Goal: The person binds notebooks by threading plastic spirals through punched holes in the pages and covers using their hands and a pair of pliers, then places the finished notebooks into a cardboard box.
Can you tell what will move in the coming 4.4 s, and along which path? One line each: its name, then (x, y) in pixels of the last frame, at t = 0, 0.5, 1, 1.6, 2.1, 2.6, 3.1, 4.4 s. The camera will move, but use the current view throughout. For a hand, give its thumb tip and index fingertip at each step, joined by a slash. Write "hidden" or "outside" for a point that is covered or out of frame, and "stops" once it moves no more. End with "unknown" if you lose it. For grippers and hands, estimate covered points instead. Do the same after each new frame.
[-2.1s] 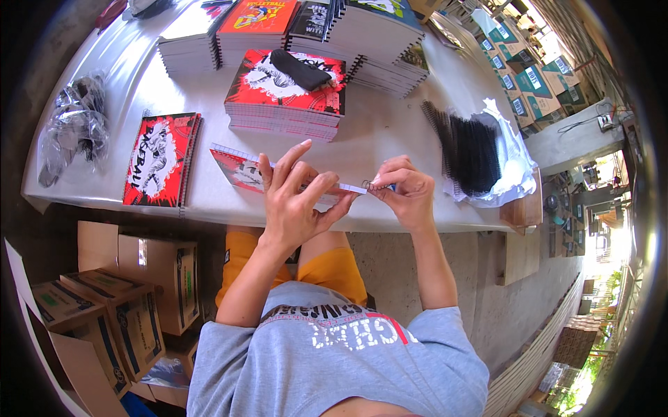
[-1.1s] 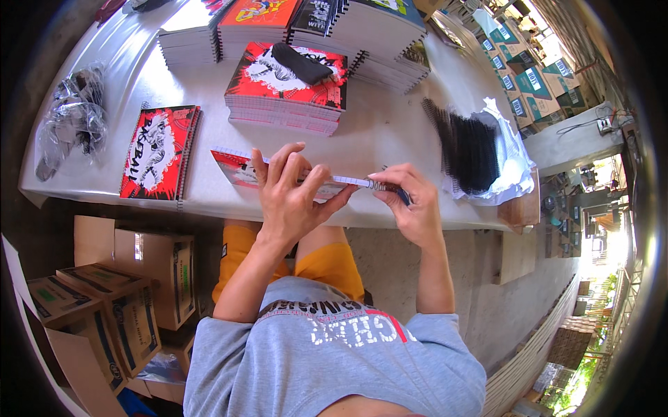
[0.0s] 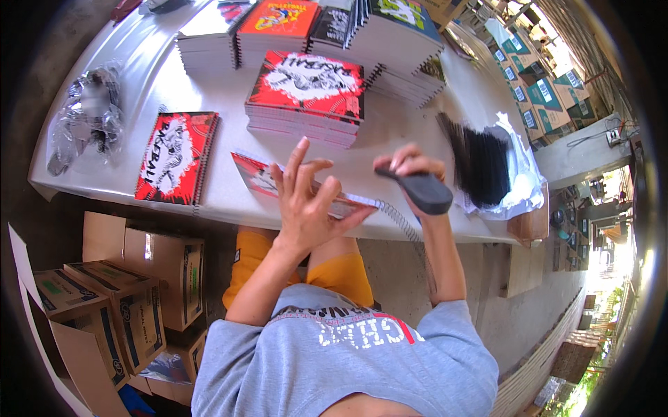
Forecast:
red Baseball notebook: (269, 181) (265, 180) (263, 179) (303, 208) (326, 196) (313, 190) (327, 190) (314, 196)
black rubber pad: (420, 189) (417, 191) (397, 231) (374, 168) (406, 99) (334, 105) (334, 105) (378, 217)
black plastic spiral: (409, 231) (408, 225) (373, 218) (390, 209) (399, 192) (381, 183) (393, 183) (362, 210)
left hand: (366, 203)/(332, 197) (363, 208)/(326, 199) (358, 212)/(326, 195) (335, 201)/(296, 161) (333, 200)/(294, 177) (333, 187)/(313, 179) (339, 187)/(320, 176) (344, 202)/(307, 179)
right hand: (406, 178)/(397, 165) (381, 193)/(374, 185) (372, 190)/(361, 184) (364, 179)/(357, 167) (401, 121)/(399, 103) (358, 183)/(357, 166) (345, 185)/(356, 178) (365, 186)/(358, 177)

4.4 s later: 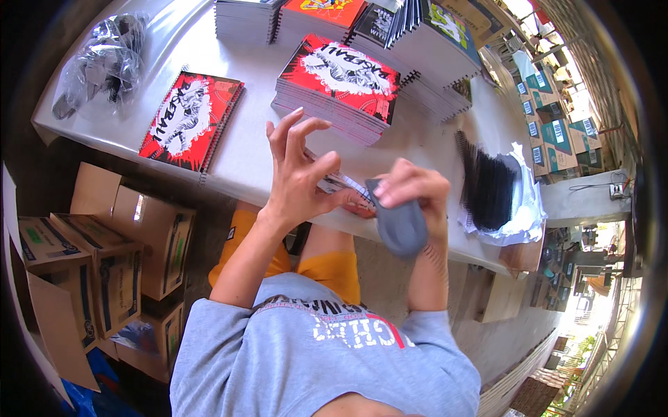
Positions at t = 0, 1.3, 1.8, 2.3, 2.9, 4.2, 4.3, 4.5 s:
red Baseball notebook: (336, 188) (353, 200) (355, 199) (358, 192) (338, 168) (353, 188) (351, 189) (355, 193)
black rubber pad: (399, 221) (381, 181) (349, 164) (366, 128) (393, 92) (388, 88) stops
black plastic spiral: (381, 211) (387, 212) (382, 202) (376, 184) (387, 154) (366, 178) stops
left hand: (365, 200)/(332, 169) (346, 186)/(321, 147) (349, 181)/(310, 126) (352, 176)/(306, 125) (344, 163)/(309, 129) (338, 177)/(291, 132) (337, 177)/(292, 131) (339, 177)/(297, 129)
right hand: (387, 188)/(384, 178) (364, 160)/(355, 148) (357, 150)/(349, 138) (381, 133)/(376, 116) (345, 150)/(339, 129) (389, 115)/(377, 92) (392, 114)/(382, 91) (399, 106)/(392, 83)

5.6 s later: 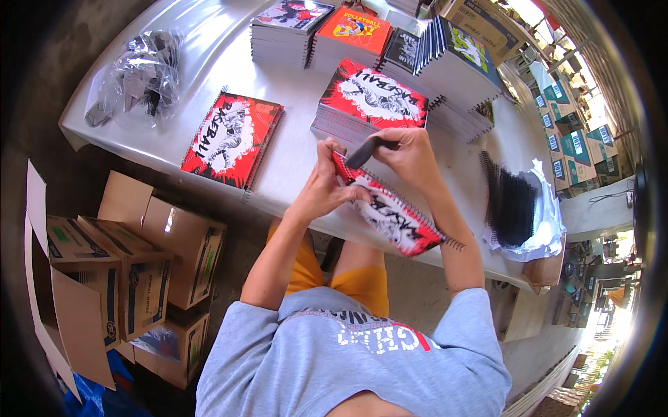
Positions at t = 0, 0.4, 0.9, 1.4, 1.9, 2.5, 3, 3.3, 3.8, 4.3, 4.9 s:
red Baseball notebook: (388, 215) (394, 214) (391, 193) (412, 208) (414, 192) (411, 196) (416, 201) (412, 194) (382, 190) (301, 186) (237, 180)
black rubber pad: (367, 151) (409, 154) (405, 111) stops
blue-handled pliers: (456, 230) (456, 230) (456, 230) (456, 230) (456, 230) (452, 247) (425, 238) (421, 258) (453, 236) stops
black plastic spiral: (399, 202) (406, 204) (408, 173) (450, 198) (426, 173) (420, 177) (423, 188) (423, 185) (393, 156) (286, 139) (229, 149)
left hand: (373, 201)/(338, 155) (384, 191)/(356, 148) (363, 166)/(343, 175) (384, 191)/(384, 183) (372, 174)/(367, 171) (391, 188)/(377, 186) (397, 205)/(385, 202) (404, 214)/(393, 209) (332, 170)/(333, 162) (196, 182)/(222, 165) (173, 184)/(180, 171)
right hand: (374, 156)/(365, 147) (401, 144)/(396, 130) (444, 184)/(455, 147) (400, 196)/(398, 191) (477, 221)/(496, 201) (447, 244)/(470, 220) (411, 257)/(426, 222) (411, 271)/(417, 239) (441, 244)/(460, 225) (352, 171)/(358, 147) (280, 142)/(318, 84)

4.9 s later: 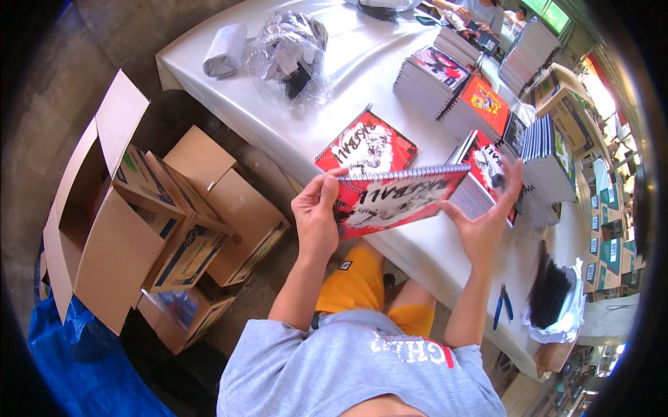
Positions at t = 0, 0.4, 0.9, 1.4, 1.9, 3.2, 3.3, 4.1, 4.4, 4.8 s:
red Baseball notebook: (395, 200) (391, 149) (367, 157) stops
red Baseball notebook: (488, 172) (488, 172) (488, 172) (488, 172) (492, 168) (466, 244) (464, 245) (469, 252) stops
black rubber pad: (500, 182) (500, 182) (500, 182) (500, 182) (492, 185) (477, 246) stops
black plastic spiral: (402, 173) (423, 172) (393, 182) (390, 179) stops
black plastic spiral: hidden hidden hidden hidden hidden hidden hidden hidden (549, 300) (510, 292)
left hand: (336, 178)/(343, 169) (300, 147)/(290, 127) (328, 160)/(321, 148) (437, 154)/(427, 130) (462, 178)/(455, 141) (474, 247)/(474, 221) (484, 253)/(493, 242) (481, 262)/(496, 254) (483, 273)/(490, 259) (482, 277)/(489, 264)
right hand: (448, 188)/(487, 158) (424, 138)/(430, 131) (406, 148)/(429, 137) (539, 197)/(539, 202) (520, 164)/(521, 156) (451, 269)/(476, 250) (449, 269)/(473, 246) (563, 268)/(566, 253) (548, 287)/(553, 271) (505, 294)/(509, 282)

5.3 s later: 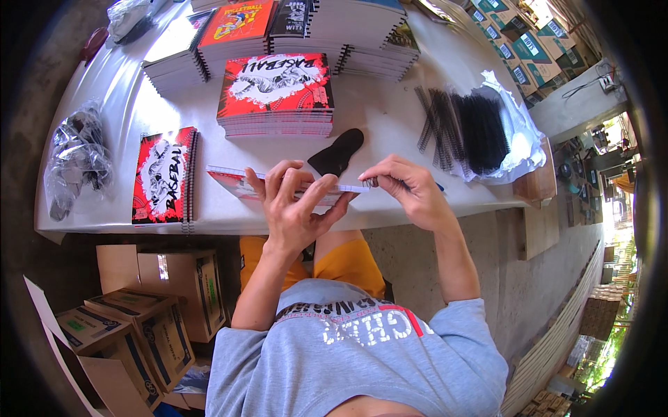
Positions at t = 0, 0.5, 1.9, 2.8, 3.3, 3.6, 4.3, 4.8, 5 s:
red Baseball notebook: (277, 186) (260, 181) (262, 190) (255, 189) (252, 190) (251, 186) (288, 190) (302, 201) (305, 200)
black rubber pad: (336, 153) (336, 153) (336, 153) (382, 227) (380, 173) (393, 210) (337, 187) (291, 173) (290, 182)
black plastic spiral: (376, 182) (378, 189) (383, 199) (389, 214) (393, 223) (389, 216) (379, 205) (353, 204) (351, 205)
left hand: (343, 193)/(334, 183) (343, 196)/(335, 181) (356, 199)/(328, 194) (355, 199)/(314, 196) (348, 208)/(315, 201) (348, 206)/(305, 160) (308, 198)/(267, 174) (300, 201)/(254, 182) (297, 196)/(244, 175)
right hand: (380, 184)/(364, 178) (387, 193)/(369, 183) (392, 198)/(370, 194) (395, 199)/(372, 203) (365, 181)/(355, 167) (360, 185)/(341, 175) (330, 182)/(308, 175) (313, 180)/(291, 176) (306, 175)/(278, 170)

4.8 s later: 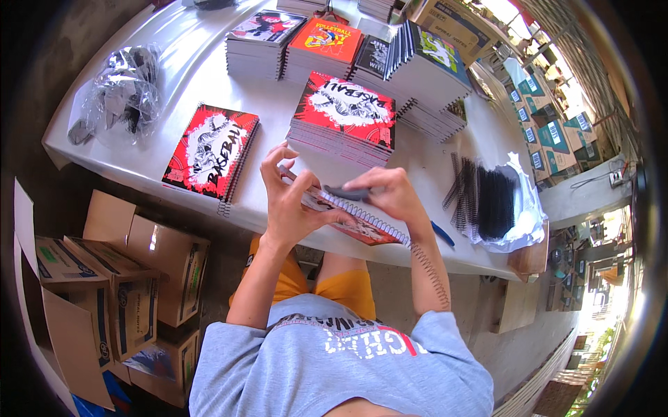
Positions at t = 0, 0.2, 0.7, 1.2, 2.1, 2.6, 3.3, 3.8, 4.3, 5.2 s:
red Baseball notebook: (350, 219) (352, 219) (358, 222) (355, 225) (367, 185) (366, 194) (340, 203) (201, 136) (215, 149) (210, 150)
red Baseball notebook: (345, 108) (345, 108) (345, 108) (345, 108) (345, 108) (345, 108) (345, 108) (345, 108) (345, 108) (367, 104)
black rubber pad: (347, 192) (344, 199) (333, 177) (321, 154) (380, 114) (380, 114) (380, 114) (380, 114) (380, 114) (371, 124)
blue-handled pliers: (441, 234) (441, 234) (441, 234) (441, 234) (408, 250) (387, 245) (411, 229) stops
black plastic spiral: (397, 234) (394, 234) (378, 218) (370, 214) (392, 178) (390, 179) (348, 170) (166, 106) (190, 135) (183, 135)
left hand: (351, 218)/(318, 187) (349, 213)/(310, 178) (350, 213)/(303, 161) (344, 195)/(303, 162) (344, 202)/(347, 184) (342, 202)/(325, 168) (266, 183)/(238, 153) (140, 173)/(131, 169) (184, 169)/(176, 165) (339, 126)/(315, 96)
right hand: (364, 204)/(351, 194) (360, 197)/(343, 185) (354, 177)/(336, 163) (353, 156)/(335, 141) (383, 258)/(398, 224) (360, 253)/(370, 219) (391, 223)/(409, 202) (260, 105)/(260, 76) (244, 117)/(251, 106) (402, 98)/(417, 92)

